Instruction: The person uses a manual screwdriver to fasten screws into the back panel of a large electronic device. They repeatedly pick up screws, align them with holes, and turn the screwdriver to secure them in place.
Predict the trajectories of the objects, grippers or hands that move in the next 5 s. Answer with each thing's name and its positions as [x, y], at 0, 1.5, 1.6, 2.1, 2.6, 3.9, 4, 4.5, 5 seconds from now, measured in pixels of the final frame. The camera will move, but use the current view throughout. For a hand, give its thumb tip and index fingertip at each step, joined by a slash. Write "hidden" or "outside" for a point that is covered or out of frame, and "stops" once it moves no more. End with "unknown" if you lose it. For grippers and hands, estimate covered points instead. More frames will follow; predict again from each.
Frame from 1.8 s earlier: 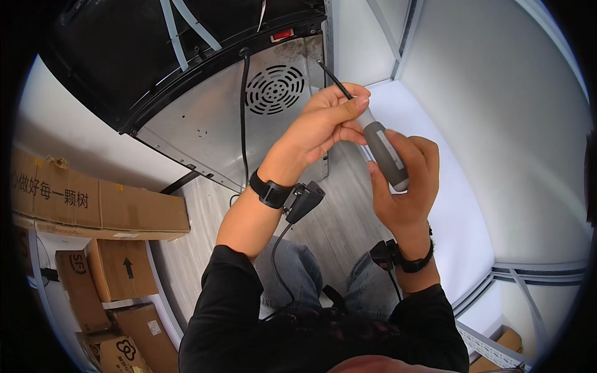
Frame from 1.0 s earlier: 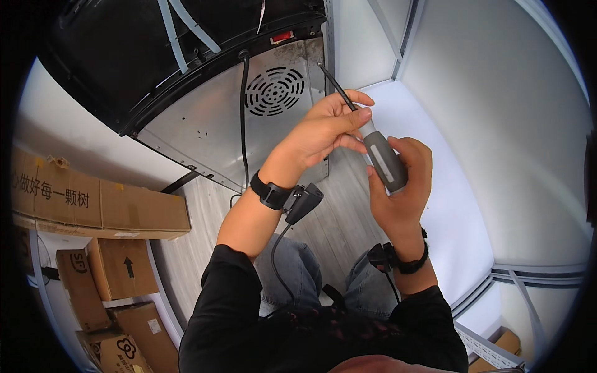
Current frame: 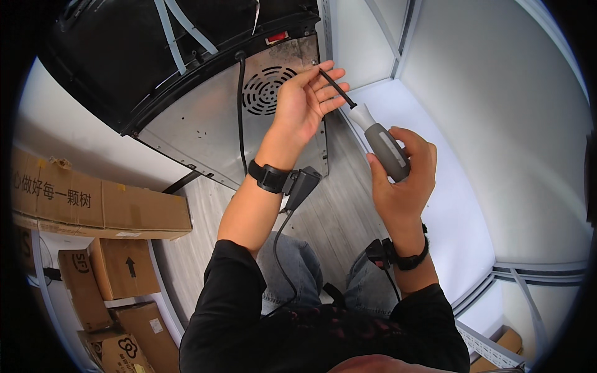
gray-handled screwdriver: [369, 126] [447, 223] [445, 229] [449, 208] [393, 154] [358, 145] stops
small metal screw: [318, 68] [407, 193] [409, 194] [419, 199] stops
left hand: [310, 68]/[332, 66] [409, 194]/[410, 193] [409, 196]/[411, 194] [402, 188]/[401, 182] [340, 100]/[357, 98] [319, 97]/[330, 95] [320, 99]/[330, 97] [324, 97]/[334, 98] [324, 94]/[334, 94]
right hand: [376, 158]/[393, 133] [452, 233]/[452, 233] [449, 239]/[449, 241] [455, 221]/[456, 219] [409, 175]/[416, 164] [376, 160]/[378, 159] [368, 166]/[375, 162] [367, 171]/[390, 148] [356, 182]/[377, 159]

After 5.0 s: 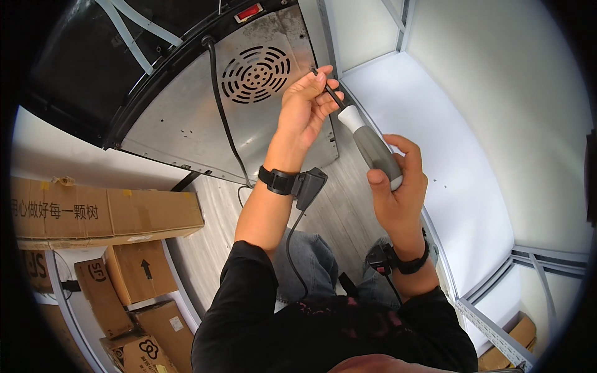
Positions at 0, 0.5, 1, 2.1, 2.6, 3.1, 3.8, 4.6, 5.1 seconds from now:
gray-handled screwdriver: [357, 127] [361, 126] [360, 129] [439, 153] [468, 171] [462, 161] [365, 146] [360, 145] [359, 144]
small metal screw: [312, 68] [315, 69] [314, 68] [402, 108] [421, 154] [429, 178] stops
left hand: [318, 72]/[330, 71] [322, 74]/[330, 68] [315, 73]/[330, 68] [387, 102]/[396, 107] [420, 168]/[420, 167] [413, 173]/[414, 165] [323, 101]/[336, 97] [323, 99]/[331, 94] [324, 100]/[331, 95]
right hand: [362, 171]/[385, 142] [365, 164]/[392, 135] [370, 163]/[388, 137] [449, 175]/[461, 164] [475, 182]/[480, 180] [471, 173]/[474, 170] [381, 166]/[383, 155] [382, 160]/[378, 155] [384, 160]/[376, 156]

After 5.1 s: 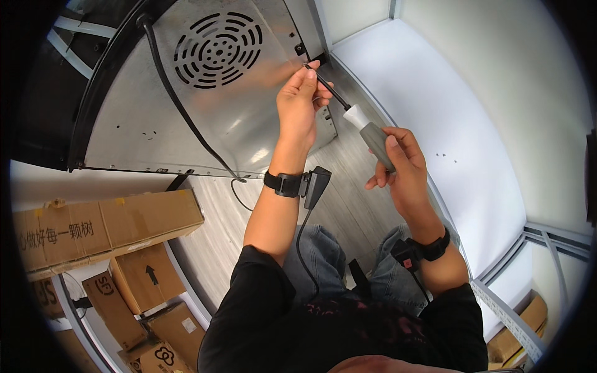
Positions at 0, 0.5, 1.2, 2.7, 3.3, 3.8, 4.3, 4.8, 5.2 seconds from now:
gray-handled screwdriver: [358, 120] [358, 120] [352, 122] [384, 134] [484, 135] [480, 132] [386, 128] [353, 139] [353, 136]
small metal screw: [306, 65] [307, 63] [307, 64] [337, 76] [433, 146] stops
left hand: [312, 71]/[320, 65] [321, 74]/[321, 64] [325, 75]/[322, 65] [325, 74]/[342, 73] [426, 144]/[427, 142] [428, 153]/[432, 148] [338, 87]/[350, 84] [316, 95]/[325, 90] [314, 94]/[324, 91]
right hand: [390, 138]/[380, 133] [371, 154]/[388, 123] [368, 162]/[372, 127] [397, 167]/[403, 138] [485, 158]/[490, 145] [482, 156]/[488, 142] [404, 149]/[400, 134] [373, 157]/[366, 145] [375, 151]/[365, 142]

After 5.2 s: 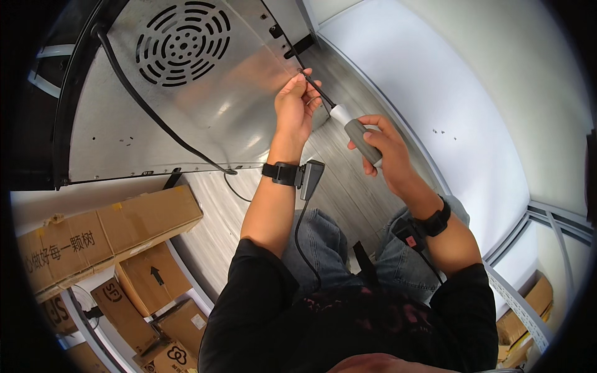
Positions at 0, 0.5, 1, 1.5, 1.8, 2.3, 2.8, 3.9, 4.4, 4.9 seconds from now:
gray-handled screwdriver: [345, 118] [343, 117] [341, 119] [343, 118] [342, 120] [341, 118] [341, 119] [336, 123] stops
right hand: [369, 132]/[358, 124] [359, 137]/[359, 121] [354, 140]/[352, 125] [351, 146]/[353, 125] [353, 143]/[348, 128] [347, 147]/[351, 129] [349, 142]/[351, 128] [339, 147]/[341, 131] [335, 157]/[340, 141] [337, 165]/[341, 147]

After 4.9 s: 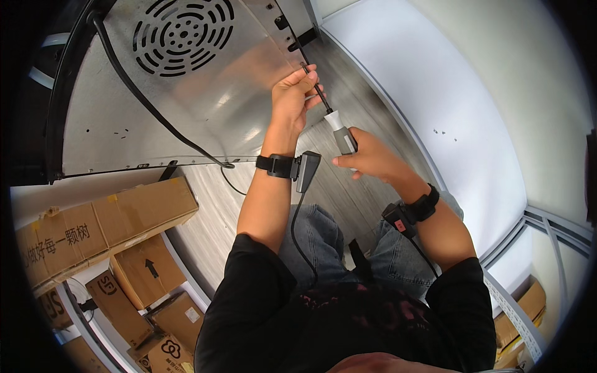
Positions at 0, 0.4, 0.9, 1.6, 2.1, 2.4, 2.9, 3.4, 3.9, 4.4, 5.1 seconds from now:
gray-handled screwdriver: [335, 122] [335, 122] [334, 125] [336, 124] [336, 122] [338, 120] [342, 120] [341, 119] [339, 121] [341, 118] [402, 126]
small metal screw: [302, 63] [303, 62] [303, 64] [304, 63] [303, 63] [304, 63] [305, 63] [304, 63] [304, 63] [304, 63] [383, 77]
left hand: [311, 73]/[315, 68] [312, 73]/[316, 68] [309, 75]/[315, 68] [307, 73]/[314, 67] [309, 73]/[315, 69] [307, 72]/[315, 68] [298, 65]/[313, 65] [296, 70]/[313, 64] [297, 68]/[313, 65] [299, 69]/[312, 66] [364, 75]/[372, 76]
right hand: [336, 162]/[341, 143] [337, 162]/[340, 142] [343, 161]/[339, 144] [347, 157]/[337, 148] [339, 163]/[339, 144] [345, 158]/[340, 135] [351, 139]/[342, 134] [352, 132]/[342, 132] [344, 140]/[341, 135] [338, 145]/[354, 128] [407, 145]/[409, 138]

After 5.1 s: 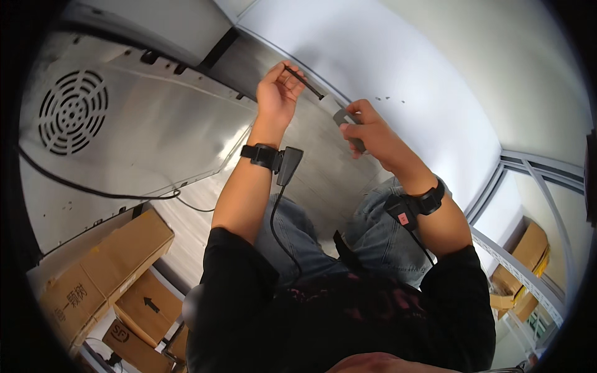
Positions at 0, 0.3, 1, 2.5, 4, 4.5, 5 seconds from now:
gray-handled screwdriver: [331, 106] [416, 94] [351, 85] [274, 124] stops
small metal screw: [284, 64] hidden hidden [371, 107] stops
left hand: [280, 64]/[288, 63] [353, 80]/[353, 78] [328, 87]/[331, 81] [237, 96]/[244, 90] [245, 94]/[247, 89] stops
right hand: [338, 126]/[341, 117] [424, 112]/[419, 107] [363, 103]/[362, 96] [290, 134]/[286, 131] [289, 136]/[286, 123] [290, 137]/[283, 134] [291, 136]/[286, 130]

